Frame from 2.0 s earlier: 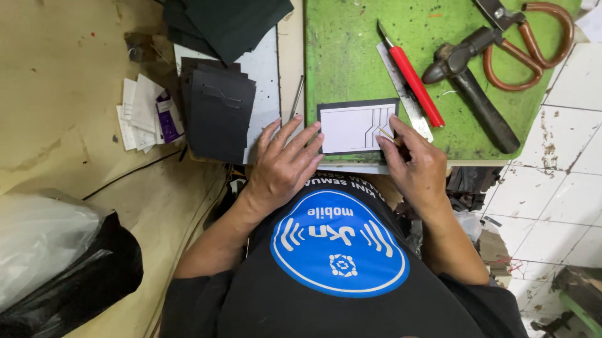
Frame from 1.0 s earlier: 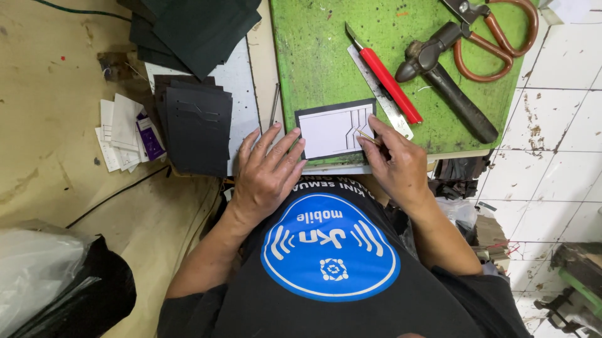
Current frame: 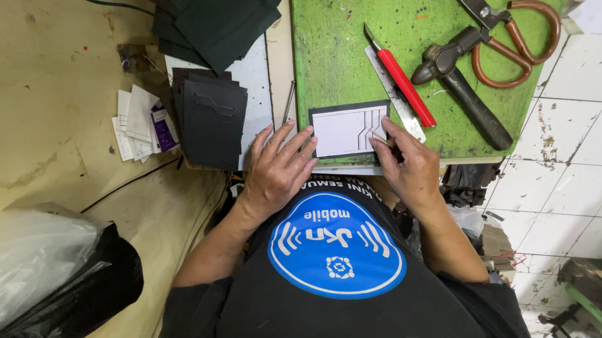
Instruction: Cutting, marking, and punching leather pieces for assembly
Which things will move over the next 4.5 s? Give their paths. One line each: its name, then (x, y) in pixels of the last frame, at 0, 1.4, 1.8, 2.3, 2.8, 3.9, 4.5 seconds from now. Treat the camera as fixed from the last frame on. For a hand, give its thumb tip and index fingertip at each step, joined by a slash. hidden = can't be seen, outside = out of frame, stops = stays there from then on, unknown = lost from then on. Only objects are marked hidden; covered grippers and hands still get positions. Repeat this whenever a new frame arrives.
thin gold marking pen: (381, 138) (379, 142) (383, 149) (392, 141) (403, 130) (406, 132) (385, 132)
left hand: (314, 158)/(318, 140) (317, 160)/(316, 144) (342, 152)/(329, 145) (362, 143)/(368, 125) (369, 142)/(374, 123) stops
right hand: (373, 140)/(382, 120) (374, 143)/(381, 125) (376, 148)/(378, 132) (418, 141)/(407, 147) (408, 132)/(404, 126) (407, 130)/(396, 121) (392, 141)/(386, 137)

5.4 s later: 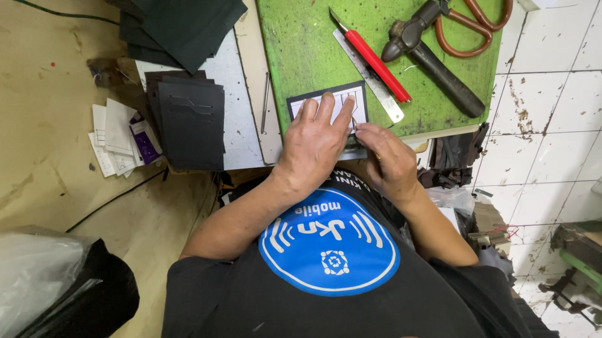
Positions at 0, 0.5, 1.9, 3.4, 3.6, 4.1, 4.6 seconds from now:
thin gold marking pen: (357, 127) (360, 137) (358, 121) (354, 129) (355, 137) (360, 111) (353, 113)
left hand: (348, 128)/(350, 101) (349, 127)/(352, 101) (342, 128)/(343, 107) (341, 128)/(344, 107) (340, 129)/(343, 108) (333, 131)/(337, 107) (333, 131)/(336, 109)
right hand: (364, 141)/(354, 134) (372, 153)/(359, 148) (364, 135)/(357, 129) (360, 142)/(353, 138) (365, 152)/(356, 147) (372, 117)/(362, 116) (361, 121)/(353, 119)

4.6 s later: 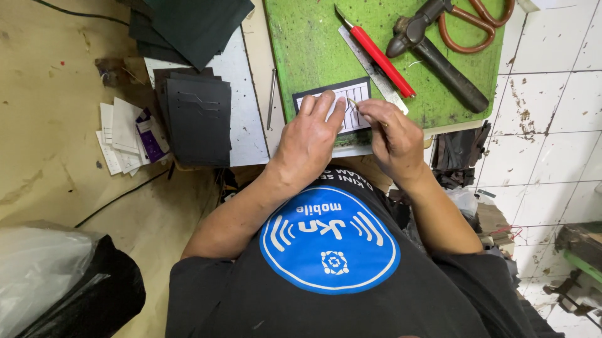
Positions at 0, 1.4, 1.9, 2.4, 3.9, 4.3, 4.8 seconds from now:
white paper template: (334, 109) (333, 108) (339, 112) (362, 115) (338, 53) stops
black leather piece: (333, 108) (333, 108) (333, 108) (333, 108) (312, 122) (300, 122) (299, 124)
thin gold marking pen: (358, 106) (351, 124) (401, 144) (385, 69) (368, 52) stops
metal hole punch: (271, 99) (271, 99) (271, 99) hidden hidden (245, 76) (286, 143)
left hand: (338, 126)/(341, 103) (328, 127)/(342, 109) (335, 132)/(327, 97) (342, 104)/(336, 97) (263, 76)/(265, 80) (248, 85)/(243, 70) (296, 144)/(295, 137)
right hand: (366, 114)/(358, 111) (357, 136)/(350, 132) (388, 127)/(378, 120) (370, 105)/(382, 75) (331, 150)/(328, 128) (324, 145)/(320, 128) (354, 132)/(355, 117)

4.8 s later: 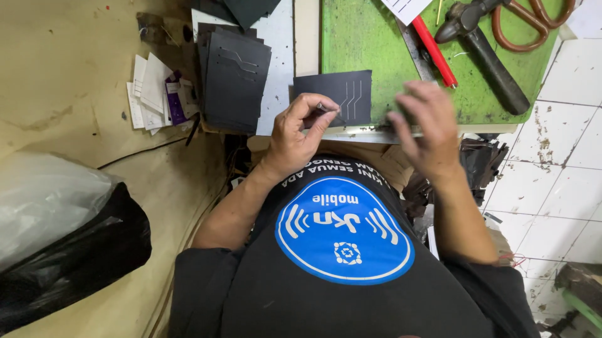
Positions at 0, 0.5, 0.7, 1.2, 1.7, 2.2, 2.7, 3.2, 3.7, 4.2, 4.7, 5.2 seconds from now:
metal hole punch: (325, 108) (321, 115) (324, 115) (323, 116) (323, 117) (335, 130) (350, 136) (352, 136) (296, 99) (339, 49) (327, 59) (320, 72)
ball-peen hammer: (483, 51) (483, 51) (483, 51) (483, 51) (483, 51) (480, 48) (426, 131) (402, 174) (414, 117) (491, 78) (513, 86) (514, 121)
green cutting board: (433, 52) (433, 52) (433, 52) (433, 52) (433, 52) (433, 52) (433, 52) (433, 52) (433, 52) (432, 46) (428, 53) (421, 60)
left hand: (332, 113)/(333, 105) (328, 121)/(329, 114) (330, 121)/(331, 112) (328, 121)/(327, 113) (329, 123)/(326, 117) (338, 135)/(340, 123) (345, 132)/(351, 123) (345, 133)/(352, 126) (308, 100)/(314, 96) (344, 55)/(344, 58) (332, 58)/(330, 62) (328, 76)/(337, 76)
right hand: (391, 111)/(395, 95) (464, 44)/(479, 29) (466, 44)/(478, 31) (466, 46)/(478, 29) (463, 46)/(477, 29) (472, 55)/(484, 32) (425, 150)/(423, 136) (412, 189)/(404, 158) (403, 128)/(416, 108) (477, 85)/(491, 89) (499, 87)/(500, 94) (508, 118)/(512, 109)

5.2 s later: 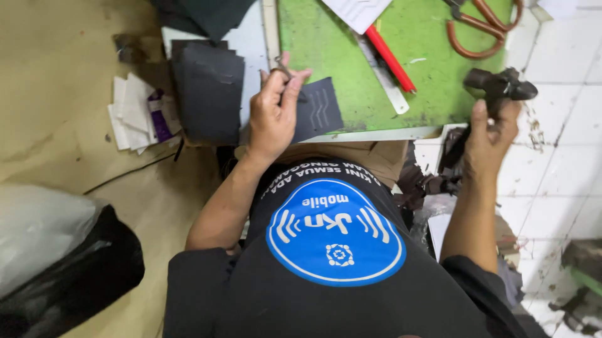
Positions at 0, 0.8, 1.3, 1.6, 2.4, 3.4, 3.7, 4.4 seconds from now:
black leather piece: (310, 111) (303, 116) (299, 119) (294, 113) stops
metal hole punch: (290, 77) (281, 82) (273, 87) (288, 82) (284, 130) (295, 138) (313, 147) (314, 146)
ball-peen hammer: (492, 105) (495, 129) (500, 134) (382, 124) (358, 126) (358, 123) (370, 147) (355, 157)
green cutting board: (393, 54) (394, 62) (390, 66) (381, 73) stops
left hand: (299, 79)/(309, 79) (287, 83)/(281, 96) (279, 101)/(272, 105) (286, 94)/(274, 98) (296, 132)/(297, 128) (299, 139)/(303, 136) (307, 144)/(313, 140) (310, 143)/(314, 137)
right hand: (484, 103)/(487, 94) (496, 118)/(491, 119) (495, 129)/(490, 123) (376, 131)/(377, 127) (353, 133)/(356, 138) (353, 133)/(359, 128) (369, 159)/(366, 149) (358, 171)/(357, 149)

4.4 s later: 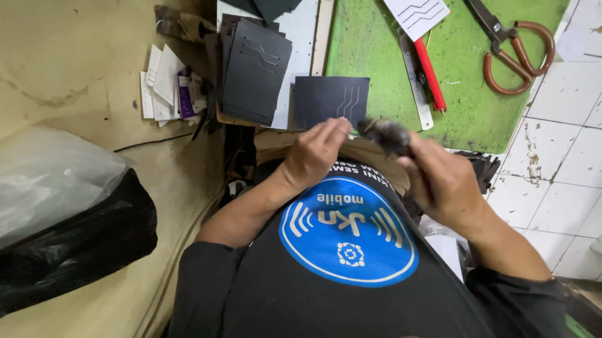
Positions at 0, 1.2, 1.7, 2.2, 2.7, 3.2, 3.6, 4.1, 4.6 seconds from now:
black leather piece: (331, 101) (331, 101) (331, 101) (331, 101) (331, 101) (331, 101) (395, 97) (352, 99) (352, 97)
metal hole punch: (349, 135) (338, 123) (356, 133) (364, 135) (295, 98) (326, 145) (308, 90) (314, 85) (324, 111)
ball-peen hammer: (399, 146) (402, 129) (407, 137) (411, 177) (412, 106) (421, 89) (427, 88) stops
red-handled knife: (429, 69) (429, 69) (429, 69) (429, 69) (428, 71) (457, 51) stops
left hand: (345, 132)/(350, 126) (347, 124)/(351, 124) (351, 129)/(358, 125) (354, 131)/(360, 126) (292, 109)/(299, 100) (314, 130)/(327, 120) (330, 95)/(333, 77) (314, 96)/(324, 84) (336, 114)/(339, 109)
right hand: (399, 160)/(401, 138) (400, 135)/(400, 116) (405, 151)/(405, 130) (416, 194)/(420, 155) (410, 123)/(414, 94) (418, 98)/(425, 77) (397, 114)/(400, 106) (367, 111)/(357, 94) (351, 132)/(353, 106)

